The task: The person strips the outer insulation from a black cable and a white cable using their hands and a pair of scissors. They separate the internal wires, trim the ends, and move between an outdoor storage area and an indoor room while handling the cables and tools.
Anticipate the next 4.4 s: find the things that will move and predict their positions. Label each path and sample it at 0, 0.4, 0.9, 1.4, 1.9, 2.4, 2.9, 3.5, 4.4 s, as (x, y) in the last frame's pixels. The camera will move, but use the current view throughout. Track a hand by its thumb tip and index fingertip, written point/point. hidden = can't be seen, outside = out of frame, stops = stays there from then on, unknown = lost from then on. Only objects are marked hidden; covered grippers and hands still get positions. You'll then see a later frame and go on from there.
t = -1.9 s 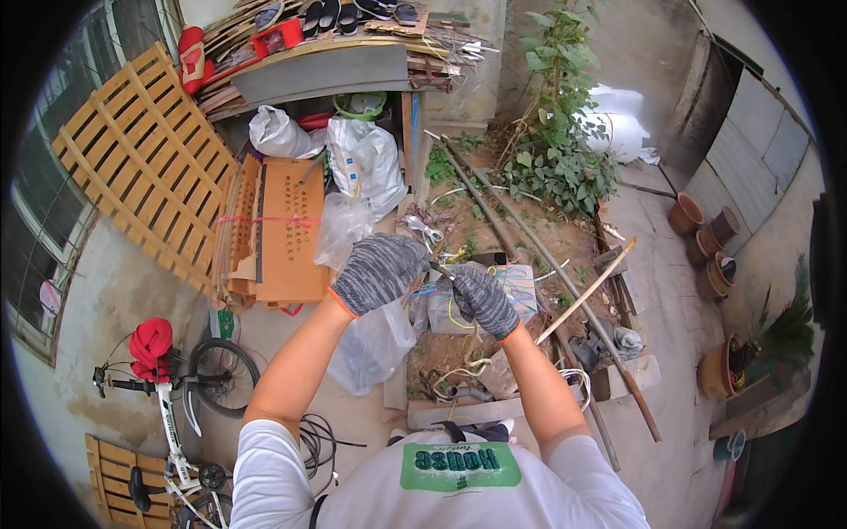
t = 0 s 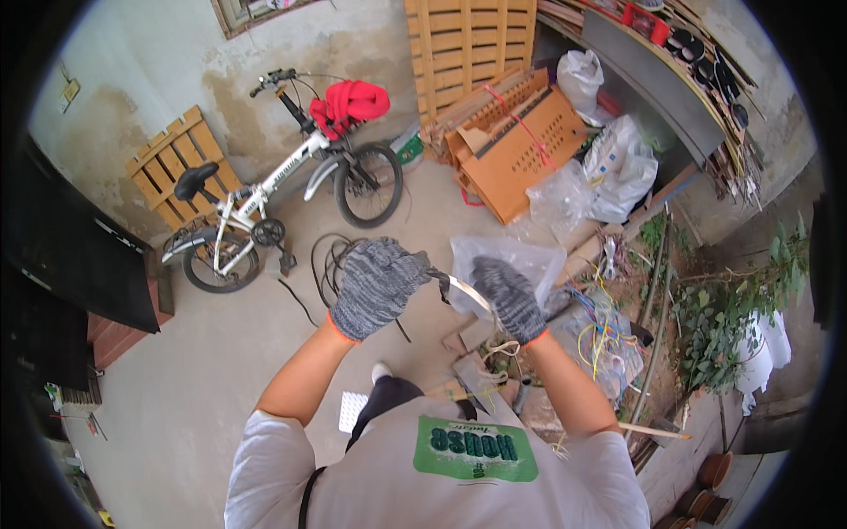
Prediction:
white cable with black tape: (463, 288) (335, 183) (361, 195) (401, 151) (399, 130) (391, 156) (442, 195) (444, 190) (450, 207)
left hand: (412, 276)/(419, 261) (287, 191)/(294, 176) (321, 183)/(332, 170) (375, 139)/(380, 131) (384, 150)/(391, 132) (373, 167)/(376, 165) (348, 173)/(360, 171) (408, 185)/(420, 172) (431, 188)/(454, 222)
right hand: (477, 291)/(474, 279) (309, 203)/(312, 196) (352, 193)/(349, 190) (441, 163)/(439, 155) (398, 151)/(397, 150) (397, 187)/(401, 175) (439, 207)/(445, 210) (443, 214)/(444, 210) (434, 213)/(438, 215)

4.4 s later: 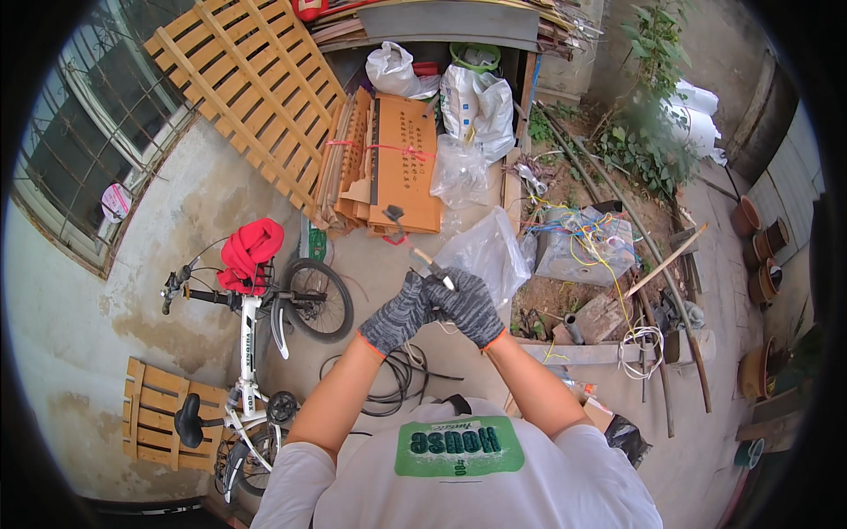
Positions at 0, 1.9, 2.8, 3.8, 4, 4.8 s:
white cable with black tape: (435, 270) (412, 312) (410, 281) (392, 331) (403, 294) (424, 268)
left hand: (410, 270)/(445, 277) (423, 275)/(435, 255) (392, 299)/(396, 293) (367, 262)/(375, 256) (365, 262)/(372, 255) (305, 290)/(302, 273)
right hand: (432, 286)/(433, 284) (426, 324)/(420, 317) (426, 297)/(424, 297) (423, 342)/(411, 328) (433, 314)/(422, 303) (443, 283)/(440, 283)

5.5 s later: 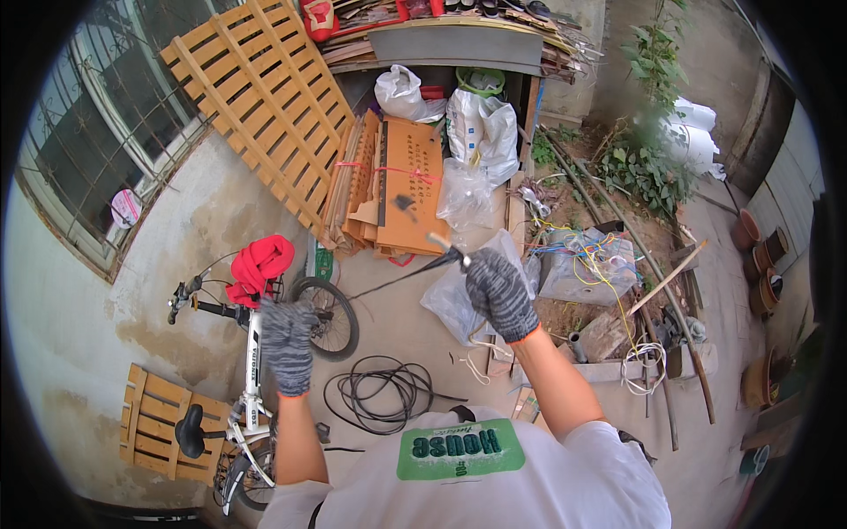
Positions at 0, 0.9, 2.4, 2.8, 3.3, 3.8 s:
white cable with black tape: (455, 254) (425, 313) (493, 270) (477, 279) (474, 289) (448, 305)
left hand: (315, 313)/(310, 301) (316, 258)/(319, 251) (417, 306)/(418, 299) (402, 294)/(409, 289) (383, 273)/(391, 258) (439, 296)/(443, 289)
right hand: (465, 291)/(463, 277) (448, 322)/(441, 314) (498, 292)/(491, 287) (484, 303)/(478, 291) (461, 304)/(463, 307) (439, 324)/(456, 281)

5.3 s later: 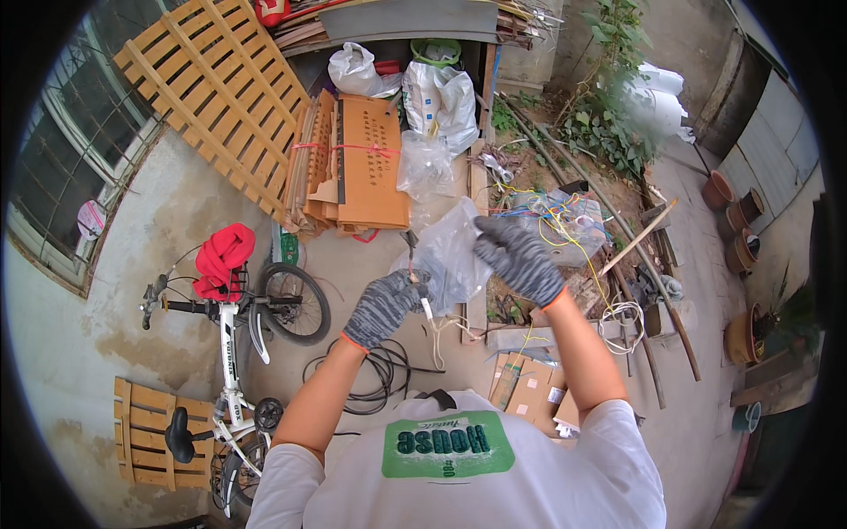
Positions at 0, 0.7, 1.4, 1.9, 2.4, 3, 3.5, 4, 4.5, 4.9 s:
white cable with black tape: (423, 302) (407, 282) (399, 267) (408, 274) (404, 272) (406, 266) (410, 292) (412, 298) (409, 272) (407, 274)
left hand: (420, 290)/(428, 281) (400, 282)/(412, 281) (393, 271)/(407, 277) (404, 280)/(408, 274) (389, 276)/(397, 275) (394, 281)/(403, 275) (414, 292)/(418, 282) (412, 295)/(415, 287) (396, 289)/(404, 283) (397, 284)/(407, 283)
right hand: (481, 249)/(486, 223) (429, 254)/(416, 247) (438, 247)/(427, 240) (426, 272)/(429, 264) (453, 269)/(448, 270) (432, 276)/(432, 262) (406, 265)/(421, 261) (428, 306)/(438, 299) (474, 257)/(463, 264) (427, 269)/(418, 248)

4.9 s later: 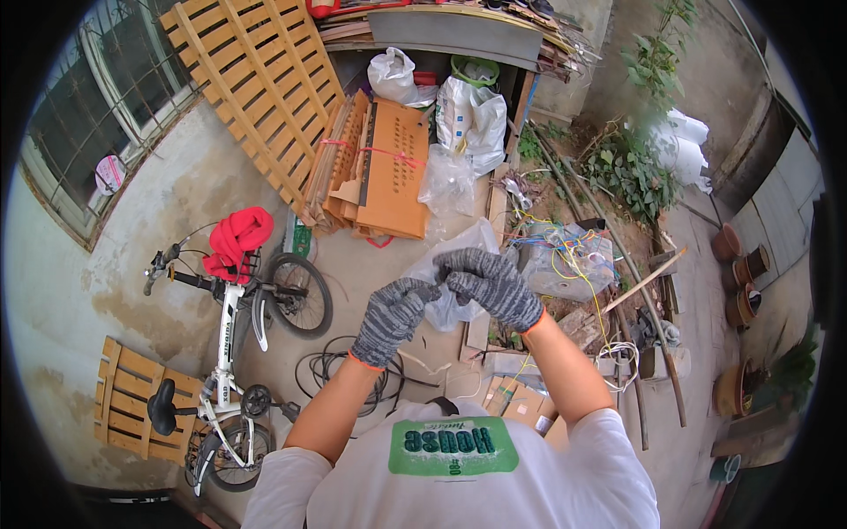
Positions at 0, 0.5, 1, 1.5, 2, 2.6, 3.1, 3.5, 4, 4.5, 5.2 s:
white cable with black tape: (435, 284) (439, 287) (456, 307) (424, 306) (317, 443) hidden hidden hidden hidden hidden hidden
left hand: (425, 292)/(433, 293) (421, 297)/(428, 293) (445, 312)/(447, 304) (413, 317)/(417, 311) (300, 469)/(302, 454) unknown
right hand: (456, 282)/(449, 261) (453, 288)/(453, 283) (459, 286)/(468, 275) (443, 324)/(440, 314) (320, 423)/(318, 416) unknown

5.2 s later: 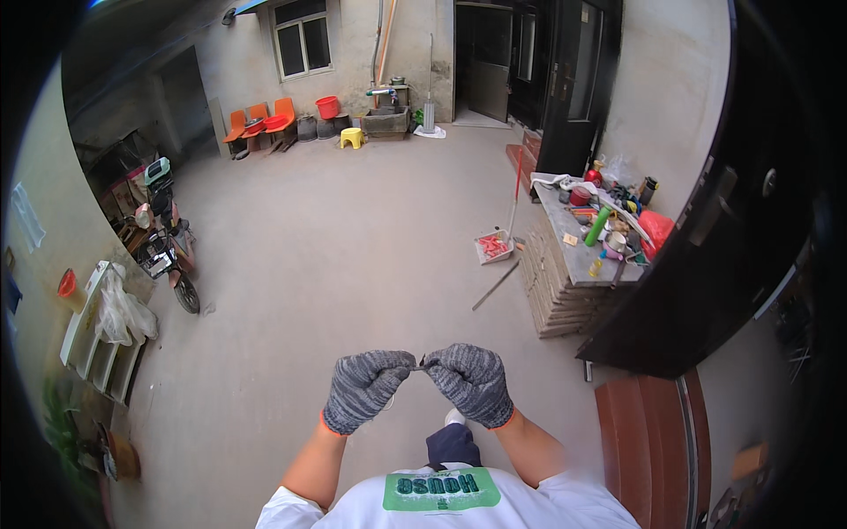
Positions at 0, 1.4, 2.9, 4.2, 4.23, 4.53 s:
white cable with black tape: (417, 369) (426, 85) (454, 68) (479, 60) stops
left hand: (403, 370)/(406, 360) (422, 91)/(425, 83) (451, 69)/(454, 67) (477, 62)/(479, 61) stops
right hand: (436, 367)/(434, 361) (431, 87)/(431, 84) (456, 69)/(455, 67) (482, 59)/(482, 59) stops

